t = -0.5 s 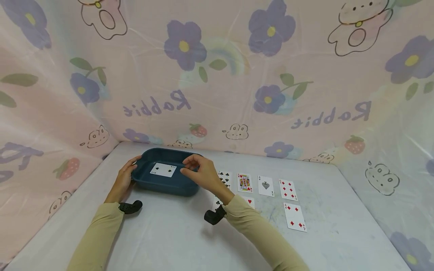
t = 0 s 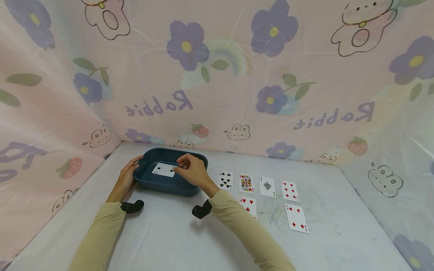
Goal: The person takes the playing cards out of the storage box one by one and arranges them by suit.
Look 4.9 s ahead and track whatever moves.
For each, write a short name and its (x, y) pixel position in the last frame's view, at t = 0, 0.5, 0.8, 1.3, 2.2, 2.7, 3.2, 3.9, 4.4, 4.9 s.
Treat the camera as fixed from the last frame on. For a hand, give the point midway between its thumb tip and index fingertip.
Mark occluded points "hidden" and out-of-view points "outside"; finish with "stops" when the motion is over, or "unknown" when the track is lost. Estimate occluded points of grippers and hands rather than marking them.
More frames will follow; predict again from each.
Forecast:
right hand: (176, 166) (172, 168) (172, 168) (172, 170) (173, 173) (172, 172) (172, 173) (171, 175) (171, 174) (173, 166)

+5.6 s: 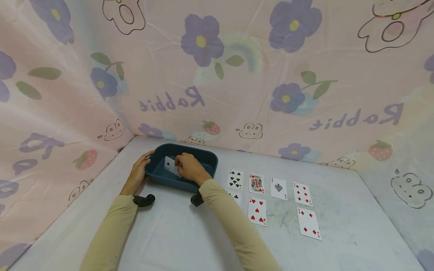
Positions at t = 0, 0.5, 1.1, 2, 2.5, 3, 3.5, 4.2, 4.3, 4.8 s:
two of spades playing card: (173, 166) (174, 161) (180, 157) (197, 152) (214, 152) (232, 154) (261, 160) (289, 184) (290, 188) (289, 205)
right hand: (178, 166) (179, 164) (185, 161) (203, 157) (221, 157) (241, 161) (270, 169) (299, 194) (300, 197) (299, 213)

